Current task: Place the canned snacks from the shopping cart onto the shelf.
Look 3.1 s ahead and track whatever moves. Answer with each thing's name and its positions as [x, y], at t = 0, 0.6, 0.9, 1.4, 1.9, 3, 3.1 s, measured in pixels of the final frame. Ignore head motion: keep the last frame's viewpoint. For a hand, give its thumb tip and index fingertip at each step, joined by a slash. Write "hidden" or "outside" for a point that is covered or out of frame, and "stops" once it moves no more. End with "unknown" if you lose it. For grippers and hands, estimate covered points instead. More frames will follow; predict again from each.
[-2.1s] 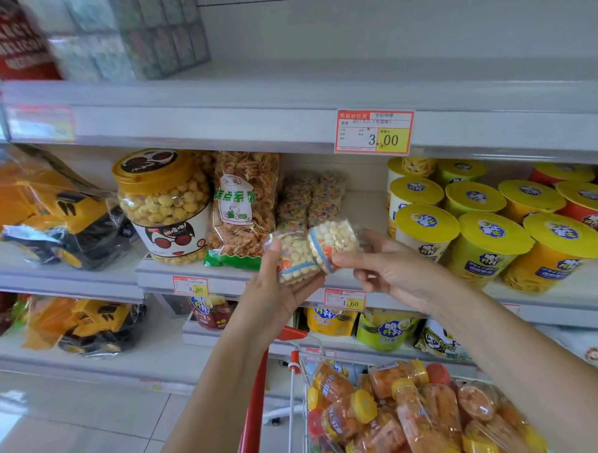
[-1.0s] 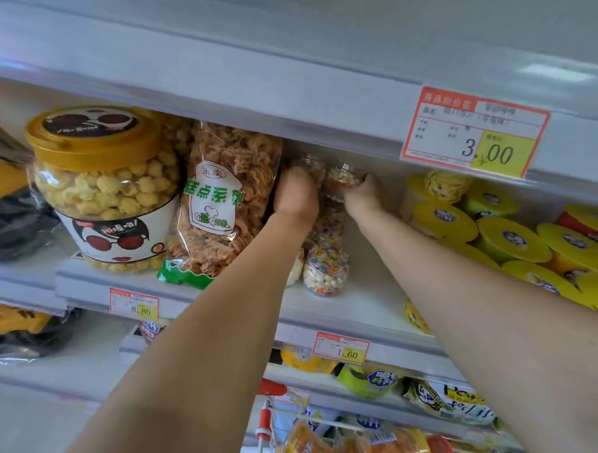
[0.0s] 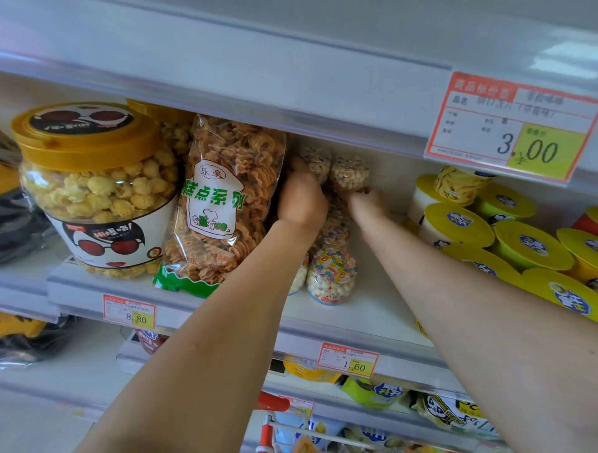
left hand: [306, 181]/[289, 161] [304, 201]/[302, 205] [306, 209]/[305, 213] [317, 326]/[326, 308] outside outside unknown
right hand: [345, 191]/[352, 195] [325, 197]/[329, 198] [338, 197]/[340, 191] [372, 290]/[374, 299] outside unknown

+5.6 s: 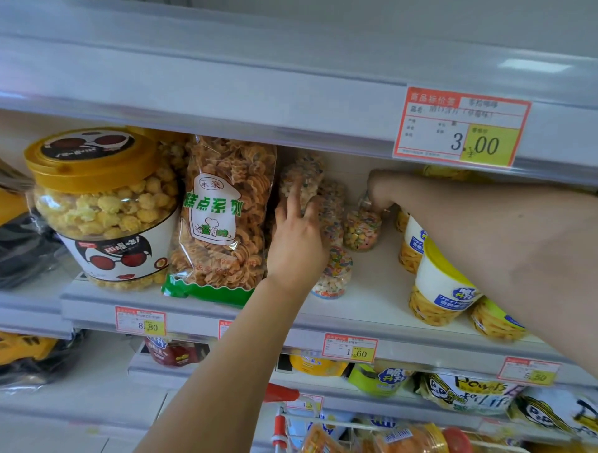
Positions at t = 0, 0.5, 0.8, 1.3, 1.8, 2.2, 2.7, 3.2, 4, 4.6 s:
small clear jar of puffed snacks: hidden [347, 180] [339, 176] [335, 175] [335, 176] [333, 172] [333, 170] [328, 169] [321, 168] [330, 171]
left hand: [318, 232]/[315, 197] [316, 229]/[313, 194] [314, 229]/[311, 197] [315, 229]/[311, 198] [315, 229]/[310, 199] [316, 228]/[310, 198] [320, 228]/[305, 200] [311, 258]/[292, 250] [337, 255]/[299, 243] [333, 225]/[303, 191]
right hand: [373, 209]/[382, 203] [342, 155]/[349, 151] [334, 180]/[335, 170] [330, 176]/[336, 168] [325, 175]/[342, 170] [322, 185]/[338, 171] [329, 190]/[338, 180] [272, 182]/[298, 154] [297, 190]/[313, 162] [306, 188]/[322, 161]

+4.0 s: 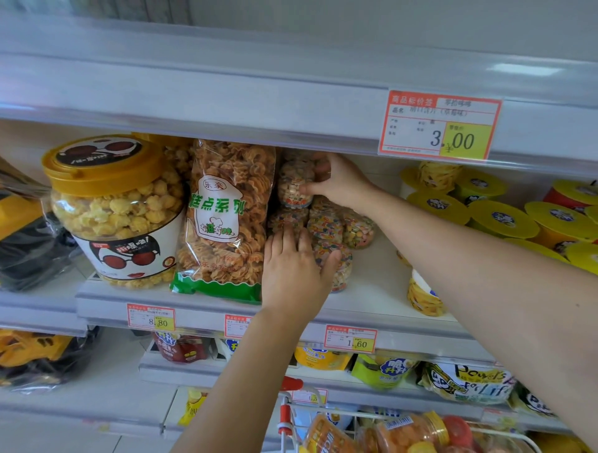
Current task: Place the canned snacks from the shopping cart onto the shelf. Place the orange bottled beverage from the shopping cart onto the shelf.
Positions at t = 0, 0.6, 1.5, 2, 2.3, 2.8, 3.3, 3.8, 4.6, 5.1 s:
small clear jar of puffed snacks: [319, 167] [327, 171] [323, 174] [331, 177] stops
small clear jar of colourful puffed snacks: [358, 230] [358, 230] [358, 230] [358, 230] [365, 230] [383, 291] [377, 279] stops
left hand: [335, 249]/[299, 240] [331, 221]/[302, 189] [315, 207]/[291, 204] [348, 231]/[325, 205] [346, 268]/[329, 249] [338, 317]/[339, 292] [338, 345]/[338, 314] outside outside outside
right hand: [296, 189]/[311, 161] [304, 187]/[320, 160] [306, 190]/[316, 183] [346, 193]/[338, 185] [355, 233]/[359, 209] [361, 285]/[397, 263] [361, 275]/[386, 259] [412, 364]/[424, 365] outside outside

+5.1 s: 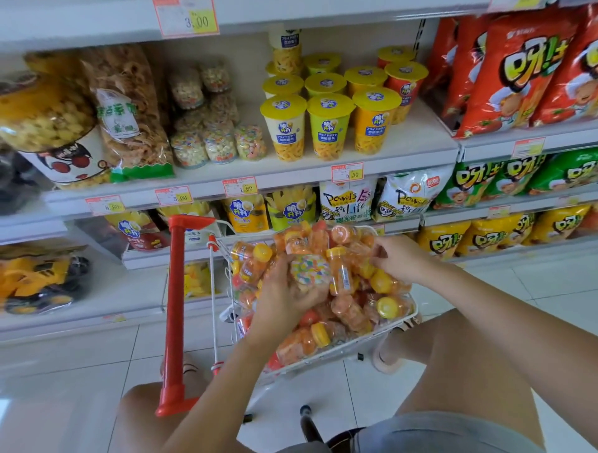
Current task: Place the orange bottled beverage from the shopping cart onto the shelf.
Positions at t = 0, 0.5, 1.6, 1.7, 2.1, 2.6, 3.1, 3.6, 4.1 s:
small clear jar of puffed snacks: [310, 274] [242, 274] [175, 118] [176, 113] [193, 105] [193, 109] [206, 81] [210, 88] [179, 67]
small orange bottle with yellow cap: [340, 272] [319, 291] [234, 111] [229, 112] [234, 100] [236, 102] [235, 88] [235, 87] [216, 115]
left hand: [328, 288]/[303, 257] [253, 271]/[237, 263] [192, 120]/[166, 115] [197, 121]/[170, 109] [208, 119]/[183, 101] [201, 118]/[204, 119] [199, 126]/[195, 120] [201, 127]/[202, 123] [220, 133]/[216, 122]
right hand: [369, 259]/[374, 259] [305, 280]/[309, 255] [178, 99]/[190, 89] [174, 110]/[178, 90] [182, 102]/[193, 86] [184, 96]/[196, 93] [192, 73]/[213, 70] [197, 81]/[220, 63] [170, 86]/[189, 87]

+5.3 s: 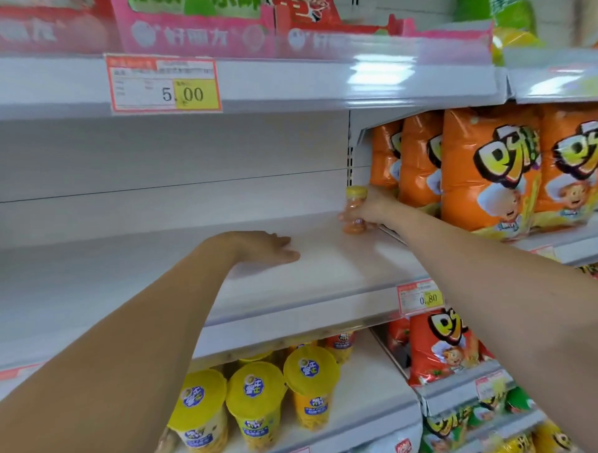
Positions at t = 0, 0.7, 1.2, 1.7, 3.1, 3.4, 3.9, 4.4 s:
small orange bottle with yellow cap: [355, 210] [340, 194] [345, 189] hidden [348, 199] stops
small orange bottle with yellow cap: hidden hidden hidden hidden outside [217, 311] [288, 238] [295, 219]
small orange bottle with yellow cap: hidden hidden hidden hidden outside [368, 282] [344, 220] [339, 214]
left hand: [300, 253]/[290, 235] [300, 250]/[290, 232] [299, 250]/[290, 233] [290, 246]/[290, 252] outside [259, 336]/[250, 313] [302, 239]/[293, 234] [303, 230]/[298, 212]
right hand: [331, 219]/[352, 206] [344, 198]/[347, 199] [339, 205]/[347, 203] [310, 208]/[334, 216] outside [381, 287]/[371, 242] [342, 212]/[333, 195] [342, 210]/[324, 182]

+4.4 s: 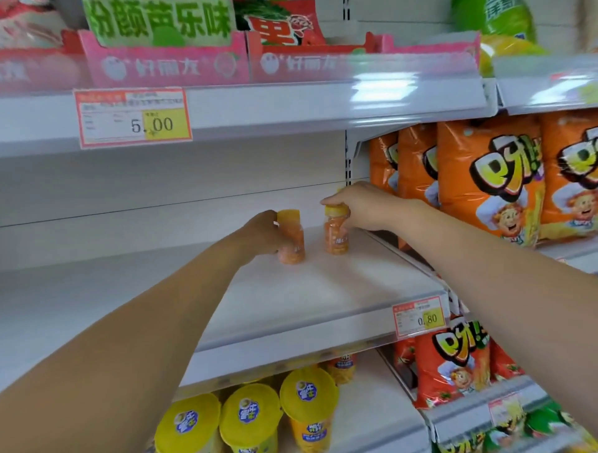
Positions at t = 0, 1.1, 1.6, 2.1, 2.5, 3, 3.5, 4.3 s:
small orange bottle with yellow cap: [290, 236] [308, 213] stops
small orange bottle with yellow cap: [336, 229] [327, 212] stops
small orange bottle with yellow cap: hidden hidden hidden hidden hidden hidden outside [250, 293]
small orange bottle with yellow cap: hidden hidden hidden hidden hidden hidden outside [368, 259]
left hand: [298, 248]/[293, 228] [309, 223]/[295, 217] [299, 222]/[297, 222] [299, 242]/[287, 245] [310, 408]/outside outside outside [239, 268]/[272, 289]
right hand: [339, 225]/[320, 197] [326, 205]/[319, 190] [321, 206]/[321, 190] [322, 202]/[323, 189] [311, 407]/[365, 422] outside outside [359, 260]/[364, 231]

